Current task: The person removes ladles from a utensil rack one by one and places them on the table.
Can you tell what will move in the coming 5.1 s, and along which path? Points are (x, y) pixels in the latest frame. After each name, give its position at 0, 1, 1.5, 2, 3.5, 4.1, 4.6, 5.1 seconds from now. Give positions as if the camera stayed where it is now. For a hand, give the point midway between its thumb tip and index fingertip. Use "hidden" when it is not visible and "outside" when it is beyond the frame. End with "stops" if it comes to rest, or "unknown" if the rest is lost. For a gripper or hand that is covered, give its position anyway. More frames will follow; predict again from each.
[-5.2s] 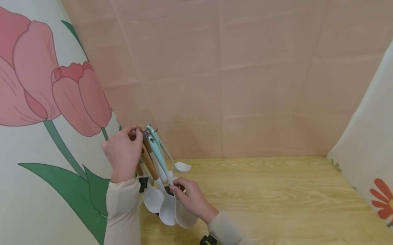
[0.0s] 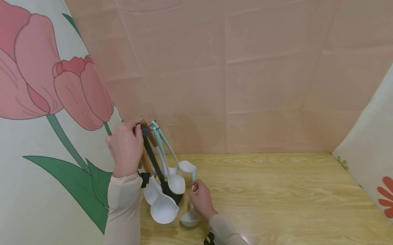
white ladle with teal handle: (166, 164) (165, 168) (165, 170) (165, 176) (169, 175) (173, 177) (179, 176) (185, 177)
right hand: (198, 188) (176, 177) (173, 176) (171, 183) (174, 182) (177, 183) (184, 180) (190, 180)

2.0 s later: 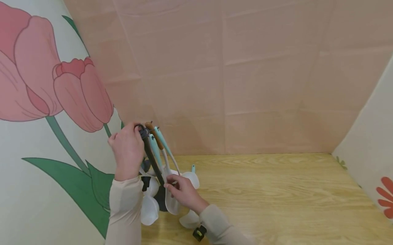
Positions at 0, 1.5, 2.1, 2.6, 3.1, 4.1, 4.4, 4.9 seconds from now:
white ladle with teal handle: (165, 177) (168, 176) (172, 180) (179, 178) (185, 178) (198, 177) (202, 179) (205, 182)
right hand: (171, 184) (174, 183) (177, 184) (184, 181) (190, 181) (204, 181) (208, 181) (212, 185)

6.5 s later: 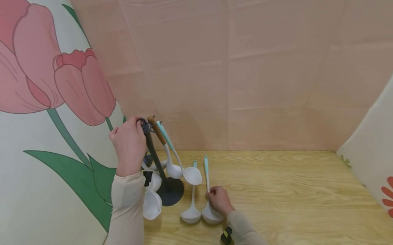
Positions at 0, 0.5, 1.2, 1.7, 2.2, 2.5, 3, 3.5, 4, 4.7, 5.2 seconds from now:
white ladle with teal handle: (177, 157) (177, 157) (177, 157) (177, 157) (173, 166) (172, 169) (171, 179) (170, 181) (170, 180) (173, 178) (182, 175)
right hand: (214, 194) (215, 196) (215, 180) (199, 169) (184, 172) (180, 177) (179, 184) (178, 189) (178, 188) (180, 184) (185, 179)

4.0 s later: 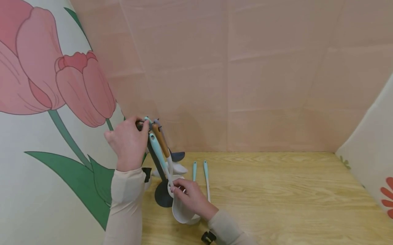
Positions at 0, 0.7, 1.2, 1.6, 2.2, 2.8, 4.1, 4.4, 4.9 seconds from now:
white ladle with teal handle: (170, 179) (172, 177) (180, 174) (186, 174) (196, 173) (205, 173) (221, 179) (223, 182) (226, 187)
right hand: (178, 189) (179, 185) (185, 179) (190, 178) (201, 178) (210, 177) (227, 181) (229, 185) (233, 189)

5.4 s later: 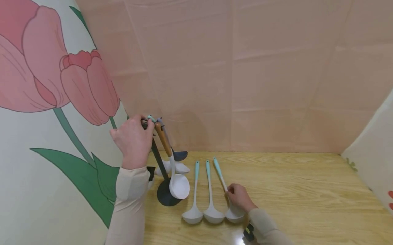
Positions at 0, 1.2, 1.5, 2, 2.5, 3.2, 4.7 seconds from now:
white ladle with wooden handle: (173, 161) (173, 161) (173, 161) (173, 161) (168, 166) (169, 168) (177, 169)
right hand: (234, 193) (224, 186) (210, 180) (187, 175) (179, 173) (175, 175) (182, 174)

